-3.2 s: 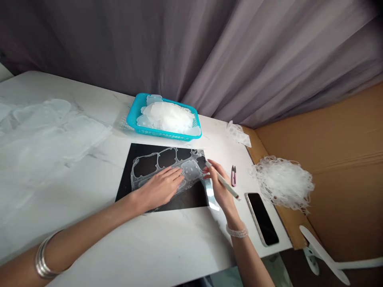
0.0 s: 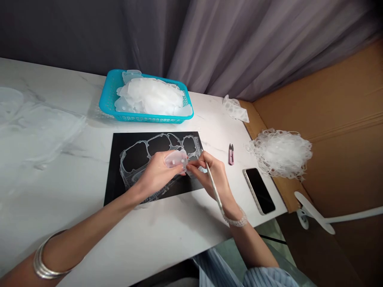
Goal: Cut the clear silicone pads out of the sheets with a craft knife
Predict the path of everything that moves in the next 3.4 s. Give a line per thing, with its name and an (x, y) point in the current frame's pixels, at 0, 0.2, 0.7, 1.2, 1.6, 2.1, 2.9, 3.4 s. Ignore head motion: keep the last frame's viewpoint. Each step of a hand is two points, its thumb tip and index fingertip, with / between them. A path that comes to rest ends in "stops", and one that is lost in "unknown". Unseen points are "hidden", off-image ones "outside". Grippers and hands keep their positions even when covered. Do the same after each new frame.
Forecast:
craft knife with white handle: (214, 188) (214, 177) (255, 209) (260, 209) (254, 205) (269, 206) (247, 189) (184, 88)
clear silicone pad: (176, 160) (182, 162) (179, 157) (184, 163) (191, 159) (184, 162) (190, 170) (177, 85)
left hand: (189, 166)/(190, 160) (196, 164)/(200, 156) (195, 156)/(201, 151) (193, 158)/(200, 150) (191, 157)/(195, 154) (181, 151)/(197, 146) (176, 161)/(203, 151) (166, 152)/(167, 141)
right hand: (190, 165)/(203, 169) (204, 155)/(212, 163) (202, 172)/(231, 186) (208, 168)/(234, 184) (212, 162)/(233, 182) (240, 163)/(251, 184) (204, 164)/(225, 174) (179, 69)/(187, 75)

